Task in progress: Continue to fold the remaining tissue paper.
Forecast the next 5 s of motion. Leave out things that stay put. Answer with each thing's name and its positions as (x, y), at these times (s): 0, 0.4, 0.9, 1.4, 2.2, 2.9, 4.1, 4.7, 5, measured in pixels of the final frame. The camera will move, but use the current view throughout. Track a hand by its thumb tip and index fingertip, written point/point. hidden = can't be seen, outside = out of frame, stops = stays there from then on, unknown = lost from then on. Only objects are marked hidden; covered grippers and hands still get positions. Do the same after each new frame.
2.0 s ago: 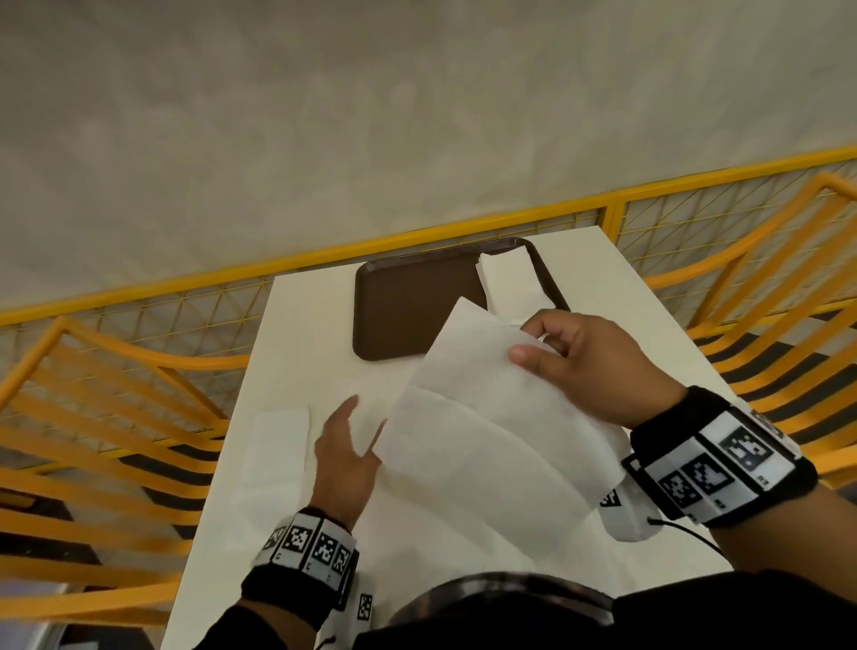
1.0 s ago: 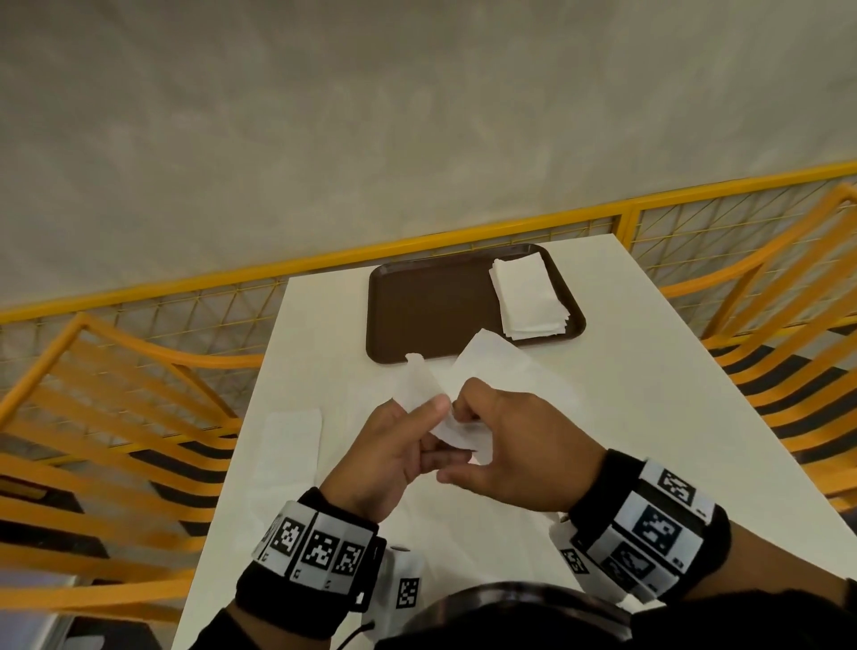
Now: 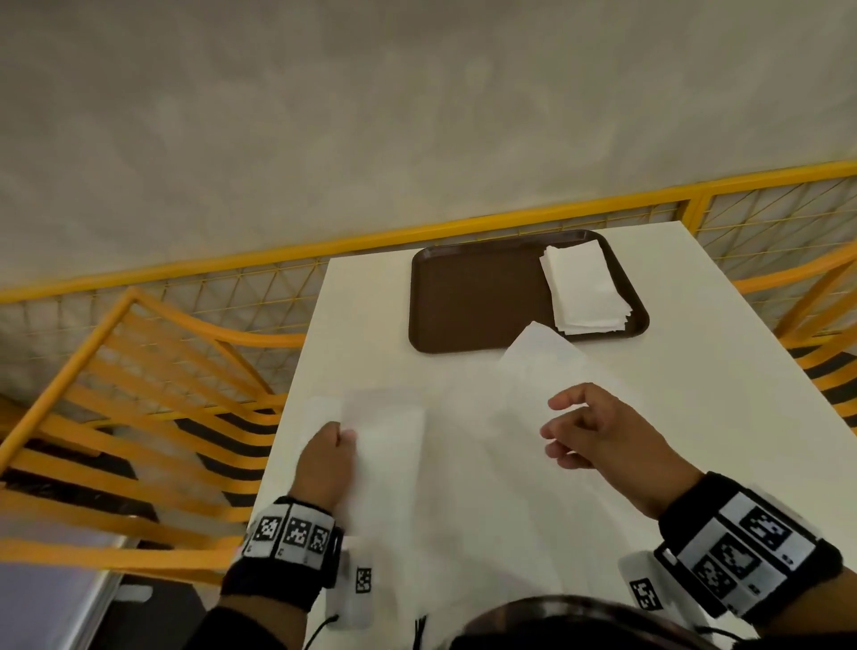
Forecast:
white tissue sheet: (383, 462) (324, 449) (325, 441) (320, 458) (320, 458) (320, 458) (320, 458) hidden hidden
white tissue sheet: hidden (427, 436) (427, 436) (427, 436) (437, 417) (497, 384) (511, 433) (322, 450) (323, 450)
left hand: (352, 430)/(353, 445) (290, 438)/(288, 447) (354, 438)/(329, 426) (419, 462)/(393, 438) (406, 331)/(402, 328) (375, 340)/(371, 309) (452, 421)/(474, 422) (288, 447)/(291, 458) (297, 454)/(281, 455)
right hand: (553, 423)/(550, 407) (568, 446)/(561, 440) (575, 452)/(567, 446) (585, 478)/(580, 474) (579, 472)/(578, 466) (562, 341)/(541, 314) (514, 404)/(500, 377) (533, 434)/(526, 424) (554, 455)/(549, 447)

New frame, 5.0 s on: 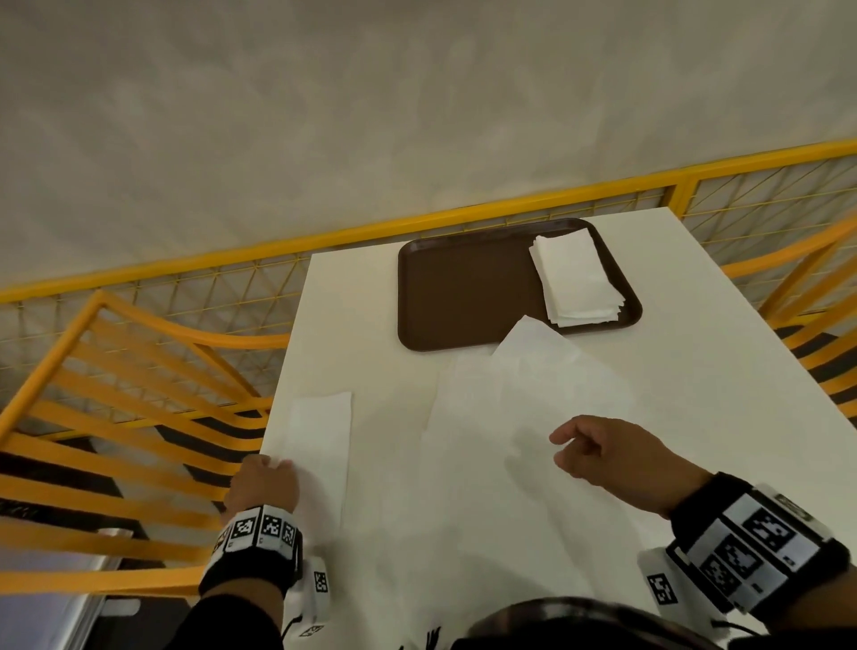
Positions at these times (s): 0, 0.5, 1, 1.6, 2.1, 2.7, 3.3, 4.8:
white tissue sheet: (315, 462) (334, 479) (334, 479) (334, 479) (334, 479) (334, 479) (334, 479) hidden
white tissue sheet: hidden (509, 457) (509, 457) (509, 457) (535, 452) (505, 447) (499, 431) (352, 454)
left hand: (286, 463)/(270, 465) (451, 489)/(402, 455) (484, 506)/(443, 446) (499, 500)/(458, 418) (512, 484)/(482, 434) (498, 383)/(475, 366) (425, 432)/(428, 379) (308, 431)/(313, 443)
right hand: (556, 456)/(551, 447) (572, 513)/(568, 493) (596, 567)/(581, 512) (632, 590)/(605, 542) (670, 593)/(648, 546) (617, 463)/(644, 470) (596, 450)/(589, 436) (563, 473)/(550, 468)

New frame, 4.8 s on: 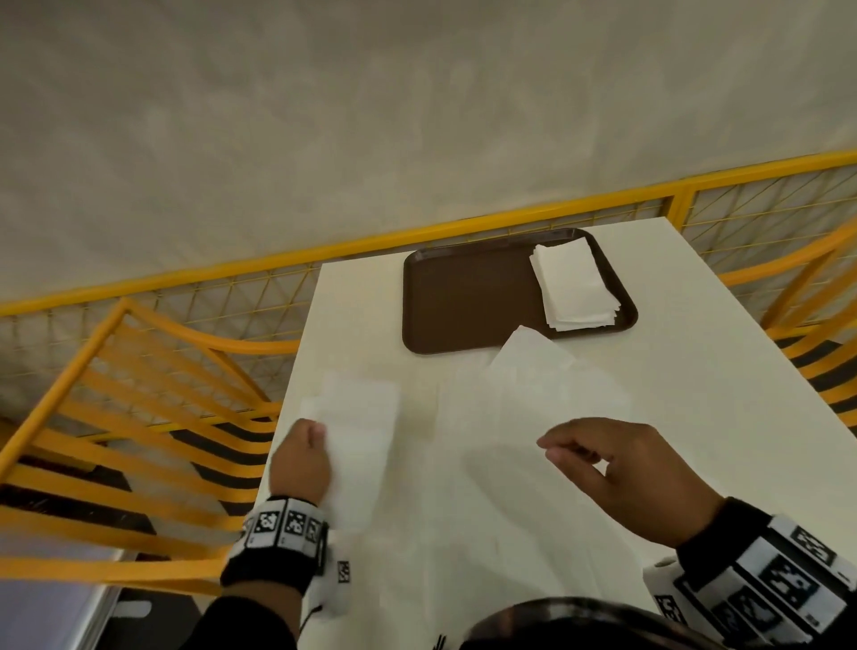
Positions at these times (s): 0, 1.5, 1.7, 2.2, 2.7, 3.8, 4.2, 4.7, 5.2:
white tissue sheet: (356, 449) (323, 459) (323, 459) (323, 459) (323, 459) hidden hidden hidden hidden
white tissue sheet: (506, 449) (530, 448) (538, 471) (546, 469) (488, 437) (338, 437) stops
white tissue sheet: hidden hidden hidden hidden hidden (552, 431) (545, 427) (529, 391) (553, 332)
left hand: (316, 425)/(319, 437) (459, 472)/(456, 454) (463, 467)/(465, 443) (496, 459)/(478, 452) (434, 421)/(431, 435) (490, 420)/(442, 393) (481, 425)/(465, 406) (494, 424)/(485, 420) (482, 386)/(444, 352)
right hand: (550, 458)/(537, 453) (606, 489)/(593, 478) (579, 470)/(571, 459) (580, 481)/(574, 488) (605, 493)/(592, 488) (627, 510)/(618, 506) (611, 482)/(602, 480) (540, 404)/(538, 339) (581, 308)/(577, 305)

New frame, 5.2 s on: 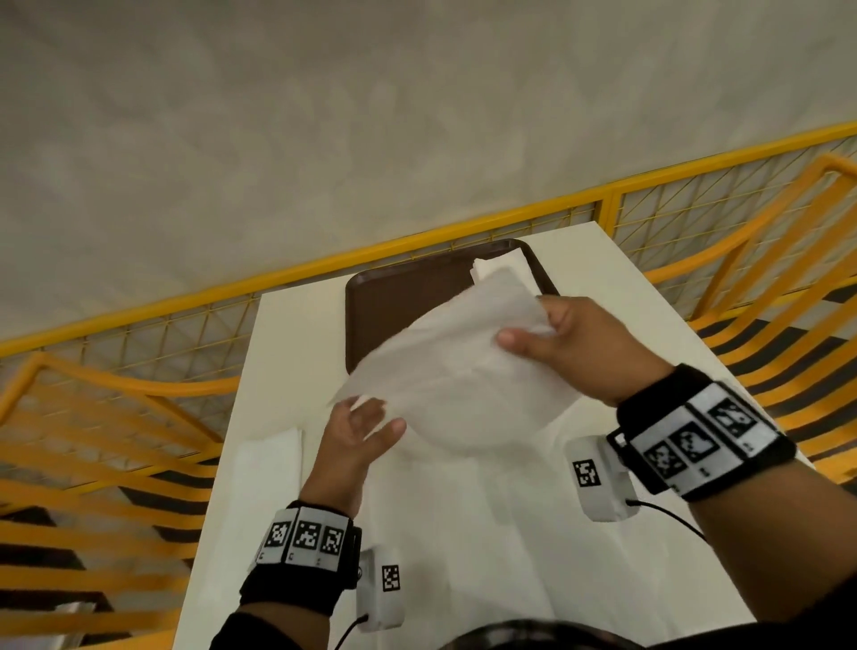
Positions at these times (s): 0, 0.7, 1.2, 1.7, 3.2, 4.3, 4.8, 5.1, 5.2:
white tissue sheet: (462, 369) (481, 467) (464, 535) (267, 520) (246, 573) stops
white tissue sheet: hidden hidden hidden (473, 503) (525, 500) (490, 410) (507, 425) (485, 449) (472, 465)
left hand: (407, 425)/(376, 386) (387, 436)/(391, 423) (438, 470)/(426, 409) (243, 484)/(252, 494) (476, 499)/(474, 495) (405, 395)/(412, 383) (512, 442)/(503, 369) (466, 444)/(488, 392) (410, 417)/(403, 361)
right hand: (496, 336)/(492, 333) (567, 369)/(535, 354) (506, 424)/(493, 429) (484, 494)/(462, 487) (575, 561)/(552, 503) (538, 334)/(531, 318) (474, 368)/(461, 363) (478, 372)/(466, 345) (493, 366)/(480, 333)

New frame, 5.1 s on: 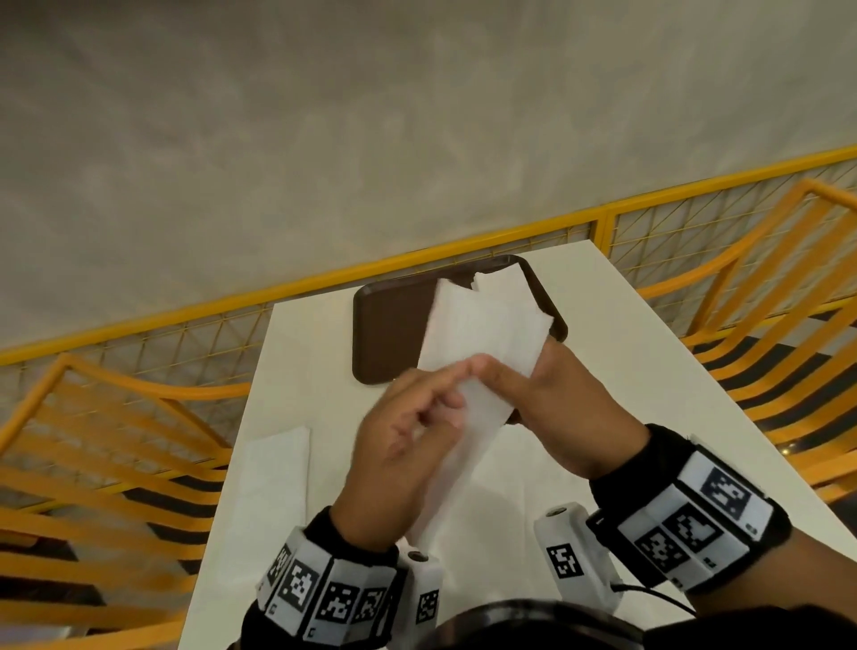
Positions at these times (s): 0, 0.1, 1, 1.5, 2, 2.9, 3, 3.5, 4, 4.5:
white tissue sheet: (469, 395) (460, 417) (268, 495) (267, 484) (267, 484) (267, 484) (267, 484) (267, 484) (267, 484) hidden
white tissue sheet: (471, 410) (471, 410) (471, 410) (471, 410) (475, 405) (459, 375) (455, 388) (434, 453) (344, 481) (261, 493)
left hand: (458, 411)/(477, 370) (411, 391)/(406, 346) (245, 490)/(232, 504) (392, 515)/(357, 488) (383, 498)/(360, 475) (409, 409)/(403, 383) (397, 408)/(390, 378) (315, 449)/(349, 437) (363, 470)/(371, 481) (228, 493)/(232, 497)
right hand: (469, 354)/(461, 333) (484, 351)/(473, 323) (514, 459)/(512, 455) (500, 390)/(514, 363) (506, 377)/(512, 381) (522, 316)/(518, 309) (529, 335)/(521, 328) (510, 347)/(514, 365) (424, 460)/(397, 467) (482, 460)/(459, 447)

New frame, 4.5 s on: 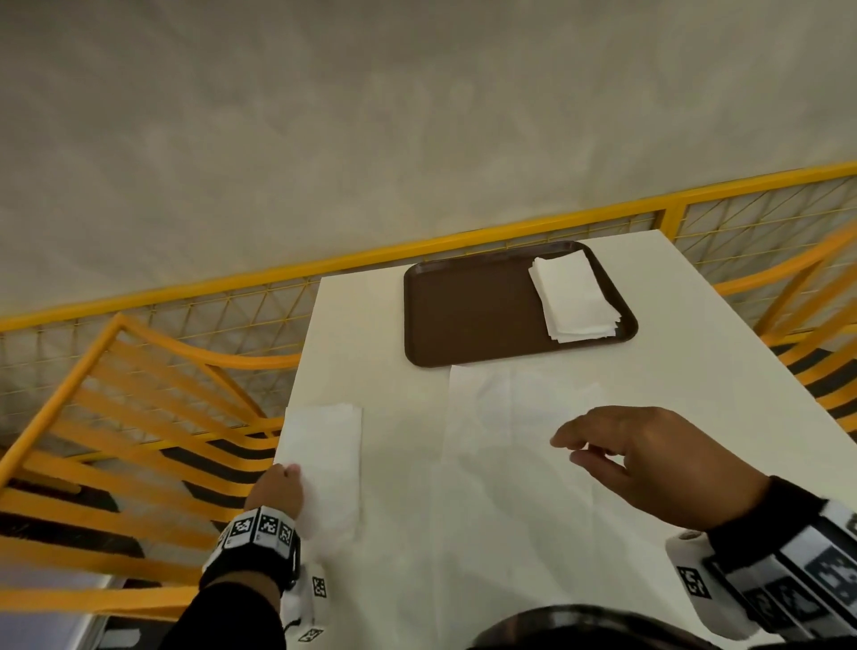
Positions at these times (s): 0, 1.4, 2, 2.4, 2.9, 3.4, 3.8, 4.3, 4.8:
white tissue sheet: (323, 472) (365, 488) (365, 488) (365, 488) (365, 488) (365, 488) hidden hidden hidden
white tissue sheet: (522, 489) (541, 509) (584, 450) (575, 460) (561, 479) (535, 472) (326, 455) (327, 466) (323, 477)
left hand: (283, 467)/(285, 470) (462, 480)/(455, 476) (505, 475)/(475, 422) (440, 431)/(469, 421) (435, 439)/(454, 430) (490, 459)/(486, 460) (290, 457)/(292, 468) (315, 451)/(282, 454) (491, 466)/(456, 448)
right hand: (573, 461)/(551, 446) (606, 506)/(584, 471) (624, 404)/(606, 385) (664, 428)/(632, 406) (618, 420)/(618, 426) (574, 440)/(552, 443) (583, 459)/(562, 450) (584, 462)/(565, 451) (610, 491)/(593, 486)

